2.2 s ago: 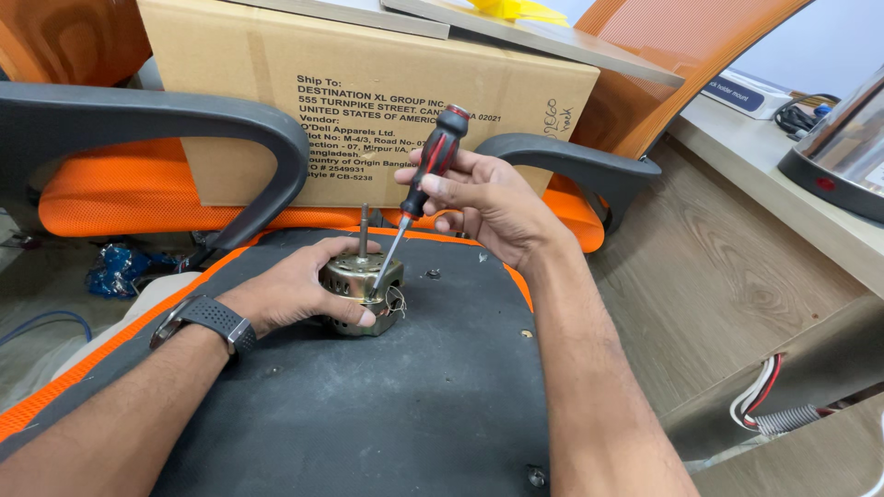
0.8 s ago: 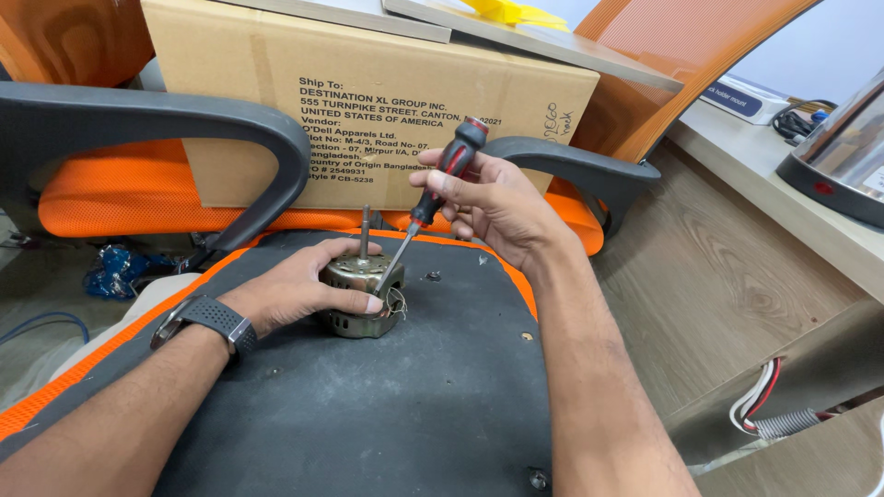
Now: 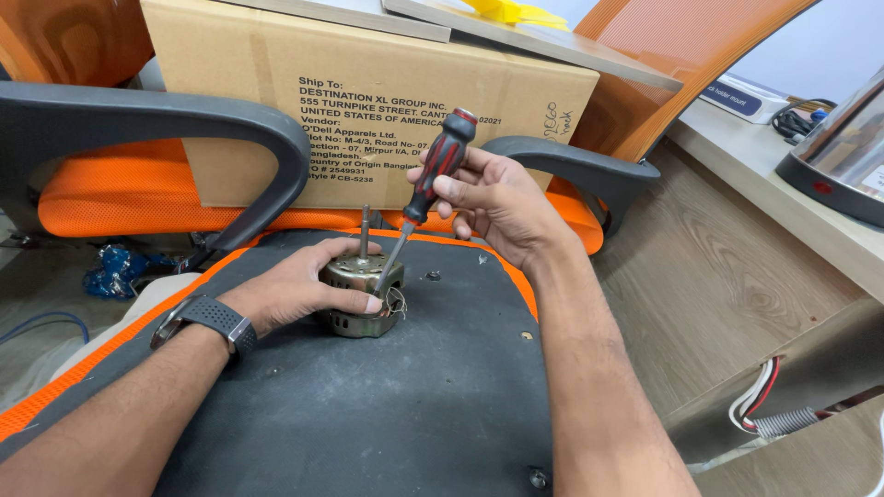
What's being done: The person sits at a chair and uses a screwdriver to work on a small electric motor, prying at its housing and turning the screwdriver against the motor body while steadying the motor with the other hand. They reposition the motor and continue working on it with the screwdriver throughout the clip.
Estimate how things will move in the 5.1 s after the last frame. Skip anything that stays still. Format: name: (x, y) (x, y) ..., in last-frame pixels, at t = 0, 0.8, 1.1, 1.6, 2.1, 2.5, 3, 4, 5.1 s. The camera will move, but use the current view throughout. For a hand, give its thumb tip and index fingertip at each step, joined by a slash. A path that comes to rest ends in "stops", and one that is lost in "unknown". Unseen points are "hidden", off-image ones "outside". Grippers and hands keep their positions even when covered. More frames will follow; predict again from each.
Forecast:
red and black screwdriver: (425, 191) (435, 193) (428, 192) (431, 197) (426, 193) (432, 195) stops
right hand: (434, 185)/(423, 160) (429, 179)/(434, 165) (427, 179)/(433, 164) (431, 183)/(425, 161) (432, 183)/(427, 165) (433, 184)/(435, 171) (442, 186)/(431, 167) (429, 178)/(442, 165) (432, 178)/(431, 165)

